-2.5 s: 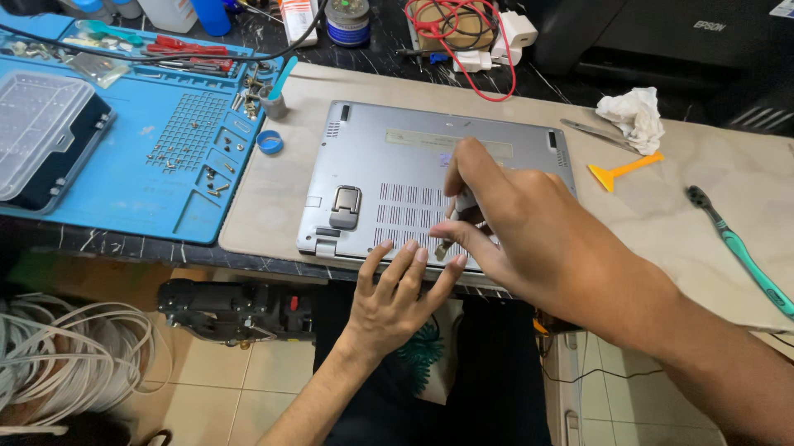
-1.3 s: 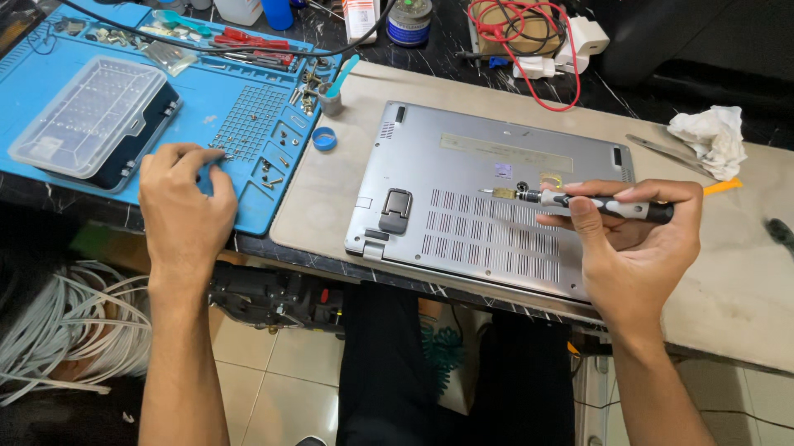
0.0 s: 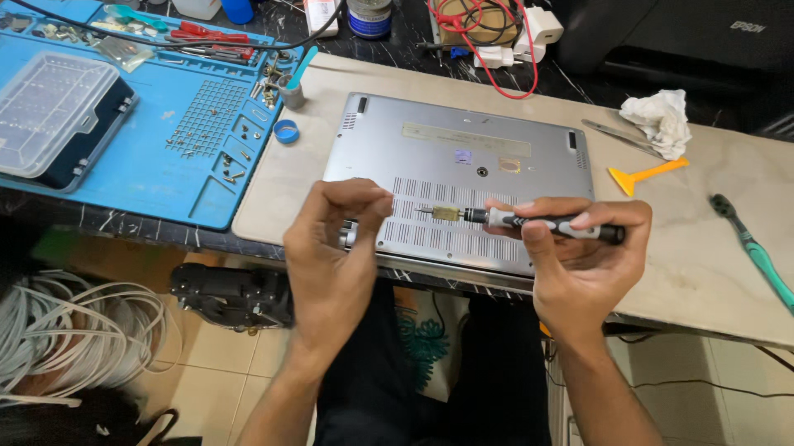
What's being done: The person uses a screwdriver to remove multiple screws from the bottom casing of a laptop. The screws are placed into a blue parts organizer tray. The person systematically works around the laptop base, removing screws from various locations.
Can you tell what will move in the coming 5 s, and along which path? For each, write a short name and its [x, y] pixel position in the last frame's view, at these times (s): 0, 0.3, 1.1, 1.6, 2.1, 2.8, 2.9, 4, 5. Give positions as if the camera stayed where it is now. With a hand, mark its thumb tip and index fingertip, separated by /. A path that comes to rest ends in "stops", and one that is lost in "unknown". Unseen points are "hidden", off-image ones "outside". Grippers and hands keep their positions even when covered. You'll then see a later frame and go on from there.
black and grey precision screwdriver: [527, 223] [594, 249] [639, 256] [626, 257] [665, 223] [571, 222] [581, 216] [575, 226] [587, 225]
tiny laptop screw: hidden [466, 220] [509, 231] [520, 246] [560, 273] hidden hidden hidden hidden
left hand: [389, 203]/[380, 196] [468, 221]/[444, 195] [526, 240]/[511, 213] [546, 257]/[530, 230] [536, 291]/[531, 266] [530, 279]/[525, 274] [531, 280]/[530, 269] [526, 280]/[523, 263] [526, 279]/[524, 263]
right hand: [533, 222]/[584, 225] [607, 253]/[662, 260] [660, 263]/[702, 270] [653, 260]/[680, 263] [635, 233]/[684, 172] [557, 244]/[576, 214] [541, 222]/[590, 183] [534, 229]/[600, 212] [545, 232]/[592, 206]

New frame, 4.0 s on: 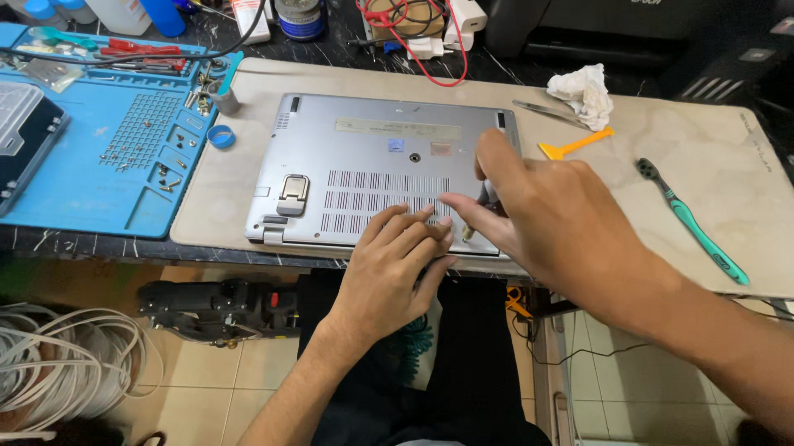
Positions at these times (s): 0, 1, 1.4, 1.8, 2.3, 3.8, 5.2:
black and grey precision screwdriver: [484, 198] [493, 196] [511, 189] [452, 185] [291, 176] [562, 206] [600, 226]
tiny laptop screw: hidden hidden hidden hidden hidden [434, 186] [526, 216]
left hand: [452, 256]/[449, 240] [453, 255]/[450, 239] [452, 258]/[451, 234] [358, 227]/[354, 223] [114, 175]/[108, 165] [432, 184]/[438, 184] [533, 219]/[537, 210]
right hand: [450, 205]/[502, 182] [458, 206]/[493, 177] [488, 206]/[502, 175] [444, 184]/[481, 161] [285, 175]/[317, 155] [577, 205]/[635, 207] [631, 227]/[659, 228]

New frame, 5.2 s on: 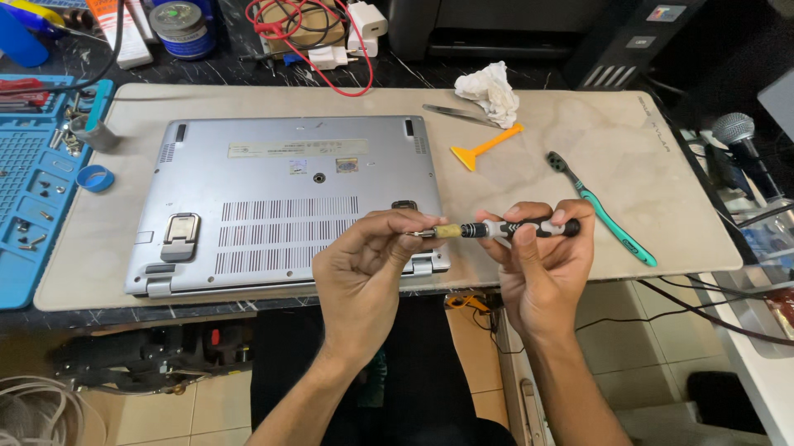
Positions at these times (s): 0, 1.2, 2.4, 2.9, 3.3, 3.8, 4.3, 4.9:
black and grey precision screwdriver: [500, 229] [482, 220] [471, 195] [465, 205] [465, 226] [473, 200] [474, 206] [482, 201]
tiny laptop screw: [411, 234] [435, 255] hidden hidden hidden hidden hidden hidden
left hand: [417, 237]/[423, 226] [439, 279]/[436, 248] [424, 259]/[434, 258] [435, 267]/[425, 249] [434, 237]/[431, 231] [447, 254]/[447, 244] [440, 249]/[451, 240] [439, 239]/[437, 231]
right hand: [525, 228]/[555, 225] [494, 237]/[495, 238] [426, 216]/[468, 174] [422, 217]/[474, 191] [468, 247]/[456, 231] [439, 232]/[468, 194] [456, 203]/[459, 197] [445, 201]/[488, 189]

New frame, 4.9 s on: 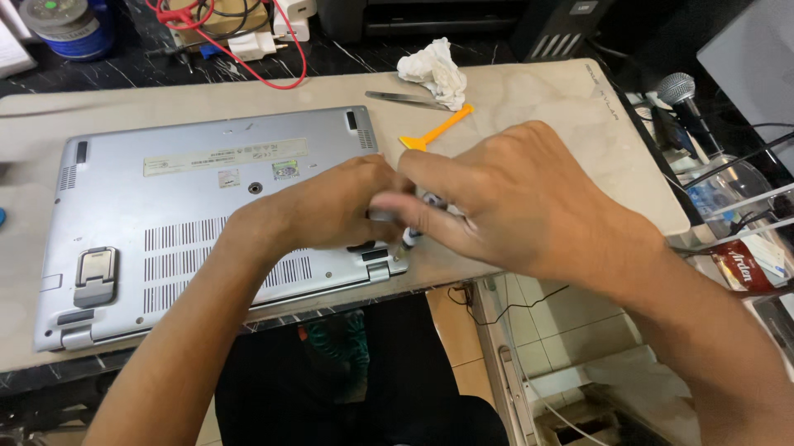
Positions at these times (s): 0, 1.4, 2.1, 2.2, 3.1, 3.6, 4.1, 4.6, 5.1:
black and grey precision screwdriver: [428, 204] [410, 229] [405, 230] [421, 213] [412, 212] [407, 241] [323, 206] outside outside
left hand: [394, 240]/[390, 233] [394, 280]/[402, 269] [390, 277]/[404, 269] [392, 277]/[405, 269] [395, 277]/[405, 269] [396, 283]/[405, 268] [338, 317]/[321, 291] outside outside
right hand: [388, 209]/[435, 190] [424, 244]/[390, 239] [406, 252]/[398, 231] [387, 225]/[422, 192] [376, 222]/[411, 189] [410, 271]/[388, 239] [310, 218]/[311, 152] outside outside

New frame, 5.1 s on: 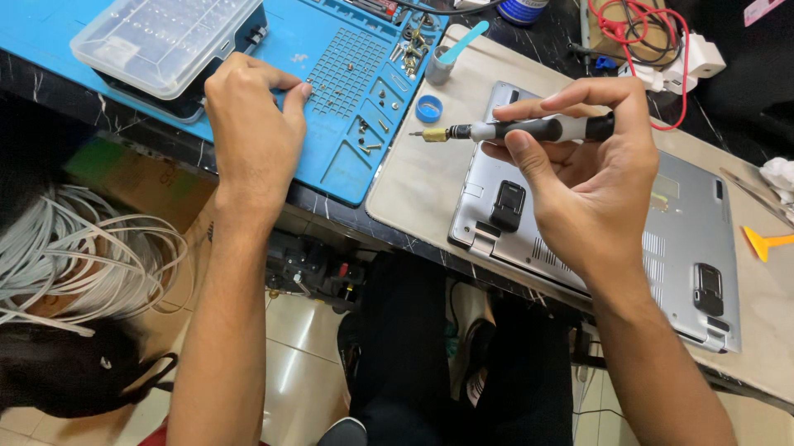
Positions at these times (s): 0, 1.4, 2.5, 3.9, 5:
black and grey precision screwdriver: [519, 129] outside outside [552, 61] [521, 61]
tiny laptop screw: hidden [667, 221] [647, 182] [508, 129] hidden
left hand: [305, 85]/[298, 82] [684, 230]/[653, 178] [574, 196]/[554, 123] [513, 187]/[467, 112] [512, 186]/[469, 111]
right hand: [508, 130]/[558, 106] outside outside [549, 85]/[553, 51] [481, 83]/[518, 26]

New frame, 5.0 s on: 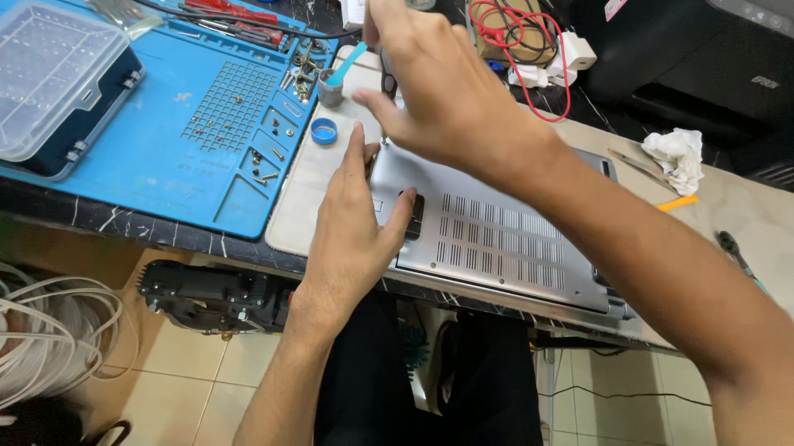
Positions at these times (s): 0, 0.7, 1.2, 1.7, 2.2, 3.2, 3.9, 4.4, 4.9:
black and grey precision screwdriver: [388, 77] [400, 73] [397, 72] [387, 93] [331, 99] [710, 200] [717, 214] [690, 209] [665, 150]
tiny laptop screw: hidden hidden hidden hidden hidden [506, 167] [561, 181] [559, 186] [591, 203]
left hand: [410, 194]/[357, 128] [414, 193]/[366, 126] [413, 194]/[366, 128] [182, 140]/[172, 108] [197, 126]/[194, 128] [517, 178]/[481, 147] [564, 189]/[535, 163] [573, 196]/[538, 158] [546, 234]/[523, 177]
right hand: [358, 101]/[374, 45] [362, 62]/[407, 43] [381, 95]/[391, 48] [362, 98]/[408, 61] [312, 103]/[344, 73] [711, 200]/[783, 206] [736, 214]/[783, 230] [709, 208]/[752, 215] [637, 157]/[690, 78]

